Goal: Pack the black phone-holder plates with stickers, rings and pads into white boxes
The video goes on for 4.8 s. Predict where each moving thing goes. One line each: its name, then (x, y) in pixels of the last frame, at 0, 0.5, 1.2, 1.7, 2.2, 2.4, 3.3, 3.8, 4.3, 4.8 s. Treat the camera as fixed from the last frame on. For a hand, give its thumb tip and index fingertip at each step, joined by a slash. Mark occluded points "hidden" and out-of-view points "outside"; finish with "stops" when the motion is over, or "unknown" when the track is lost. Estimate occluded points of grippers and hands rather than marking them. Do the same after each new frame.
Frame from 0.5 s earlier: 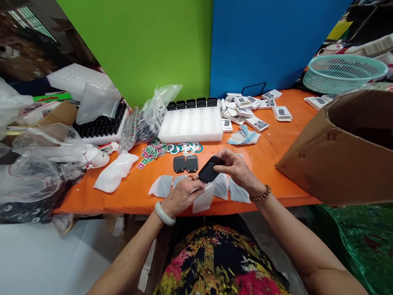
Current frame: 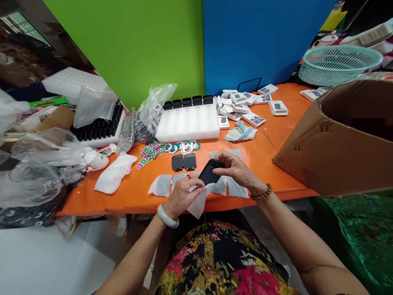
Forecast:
white translucent sleeve: (200, 201) (196, 205) (200, 208) (201, 204) (215, 203) (219, 205) (219, 214) (215, 216) (216, 215) (219, 212)
black phone-holder plate: (210, 173) (211, 177) (211, 176) (208, 169) (213, 172) (215, 174) (215, 179) stops
left hand: (205, 187)/(206, 191) (208, 189)/(205, 191) (207, 185)/(204, 188) (206, 179)/(202, 181) (212, 183)/(208, 186) (215, 186)/(211, 189) (215, 189)/(207, 191) (213, 190)/(207, 195) (211, 187)/(206, 190) (210, 195)/(208, 194)
right hand: (213, 171)/(217, 163) (211, 174)/(214, 168) (214, 173)/(216, 162) (216, 183)/(221, 186) (226, 178)/(227, 164) (221, 184)/(218, 159) (218, 185)/(215, 166) (217, 193)/(214, 175) (218, 189)/(215, 172) (220, 188)/(216, 171)

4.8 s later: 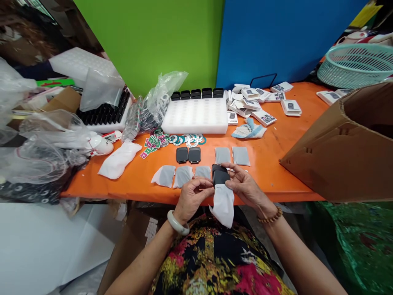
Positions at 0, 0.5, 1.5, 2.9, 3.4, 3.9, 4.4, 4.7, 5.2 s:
white translucent sleeve: (223, 206) (220, 203) (212, 193) (211, 201) (208, 201) (209, 203) (212, 201) (213, 203) (222, 197)
black phone-holder plate: (220, 175) (221, 174) (216, 173) (211, 175) (210, 173) (213, 178) (215, 183) (214, 198) (222, 197)
left hand: (215, 189)/(213, 187) (214, 188)/(214, 189) (206, 180)/(208, 184) (206, 180)/(203, 183) (205, 179)/(203, 182) (207, 183)/(207, 186) (209, 182)/(208, 186) (209, 181)/(209, 184) (217, 190)/(215, 188)
right hand: (227, 183)/(223, 165) (225, 180)/(225, 163) (220, 180)/(220, 163) (227, 186)/(225, 183) (227, 185)/(223, 189) (227, 185)/(225, 191) (230, 189)/(227, 193) (229, 188)/(228, 193) (234, 185)/(233, 188)

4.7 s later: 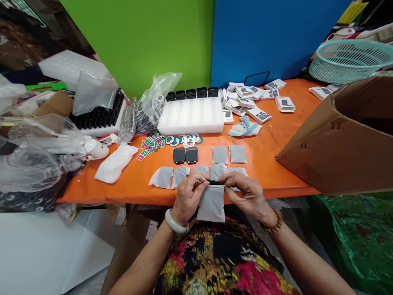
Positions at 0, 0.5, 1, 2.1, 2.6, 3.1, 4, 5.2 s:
white translucent sleeve: (211, 203) (220, 197) (214, 178) (212, 186) (205, 187) (203, 162) (201, 159) (200, 157)
black phone-holder plate: (212, 197) (220, 197) (214, 179) (212, 190) (205, 187) (203, 162) (201, 159) (200, 157)
left hand: (206, 181)/(206, 184) (214, 189)/(213, 187) (210, 174)/(209, 179) (210, 189)/(204, 191) (200, 181)/(196, 175) (188, 176)/(187, 172) (170, 184)/(172, 181) (122, 152)/(119, 151)
right hand: (226, 187)/(225, 192) (231, 183)/(230, 187) (225, 181)/(223, 173) (213, 191)/(209, 173) (204, 182)/(205, 171) (203, 162)/(205, 151) (201, 157)/(202, 151) (210, 171)/(210, 166)

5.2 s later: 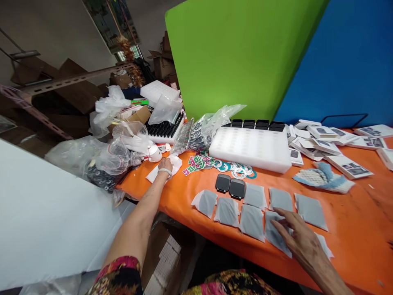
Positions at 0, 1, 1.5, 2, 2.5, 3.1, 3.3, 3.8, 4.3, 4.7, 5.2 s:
white translucent sleeve: hidden hidden hidden hidden (191, 157) (283, 233) (300, 257) (284, 245) (259, 227) (298, 258) (300, 283)
right hand: (275, 218)/(273, 211) (274, 222)/(270, 213) (273, 220)/(269, 212) (274, 222)/(270, 212) (271, 212)/(267, 204) (281, 208)/(274, 218) (292, 214)/(284, 223) (297, 213)/(292, 219) (298, 285)/(294, 255) (311, 253)/(309, 258) (317, 252)/(315, 263)

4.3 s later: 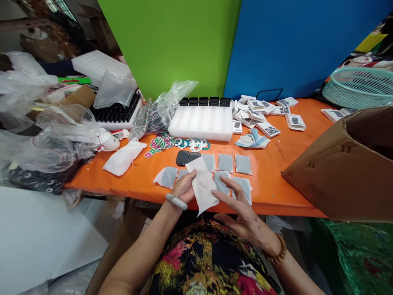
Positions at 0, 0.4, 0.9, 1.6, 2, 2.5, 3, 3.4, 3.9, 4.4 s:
white translucent sleeve: (203, 185) (216, 195) (215, 209) (203, 208) (195, 222) (177, 198) (182, 196) (182, 194) (193, 196) (201, 199)
black phone-holder plate: (194, 157) (194, 157) (194, 157) (194, 157) (194, 157) (194, 157) (193, 162) (194, 159) (203, 173) (211, 180)
left hand: (198, 170)/(204, 167) (197, 174)/(192, 165) (210, 187)/(208, 193) (204, 208)/(199, 209) (189, 208)/(186, 208) (179, 190)/(181, 196) (182, 189)/(183, 192) (185, 185)/(185, 190) (195, 186)/(196, 190) (204, 191)/(203, 196)
right hand: (218, 212)/(213, 194) (223, 189)/(223, 193) (224, 186)/(226, 195) (205, 213)/(210, 211) (205, 218)/(214, 215) (194, 165)/(193, 161) (193, 164)/(194, 155) (195, 157)/(199, 154) (203, 170)/(211, 167) (211, 178)/(213, 173)

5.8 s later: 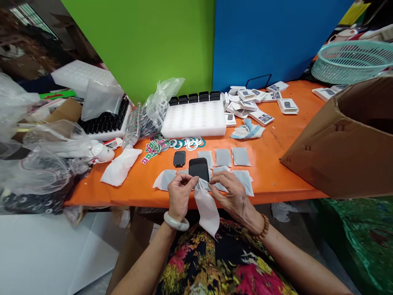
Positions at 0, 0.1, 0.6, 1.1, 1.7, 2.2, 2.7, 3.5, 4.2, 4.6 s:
white translucent sleeve: (207, 208) (206, 209) (206, 204) (209, 208) (222, 214) (229, 219) (219, 209) (207, 184) (208, 181) (200, 184)
black phone-holder plate: (199, 170) (198, 170) (196, 169) (199, 170) (208, 176) (212, 176) (210, 181) (207, 184) (210, 191) (200, 197)
left hand: (198, 177)/(193, 181) (198, 177)/(194, 181) (197, 177)/(193, 181) (201, 179)/(197, 183) (211, 189)/(203, 192) (214, 189)/(207, 193) (212, 187)/(204, 190) (212, 179)/(204, 181) (209, 192)/(208, 187) (199, 183)/(200, 187)
right hand: (212, 184)/(209, 187) (212, 183)/(210, 187) (214, 183)/(212, 184) (215, 183)/(212, 186) (224, 183)/(224, 185) (217, 183)/(213, 165) (215, 185)/(209, 171) (213, 185)/(209, 174) (205, 160)/(207, 160) (204, 175)/(200, 165)

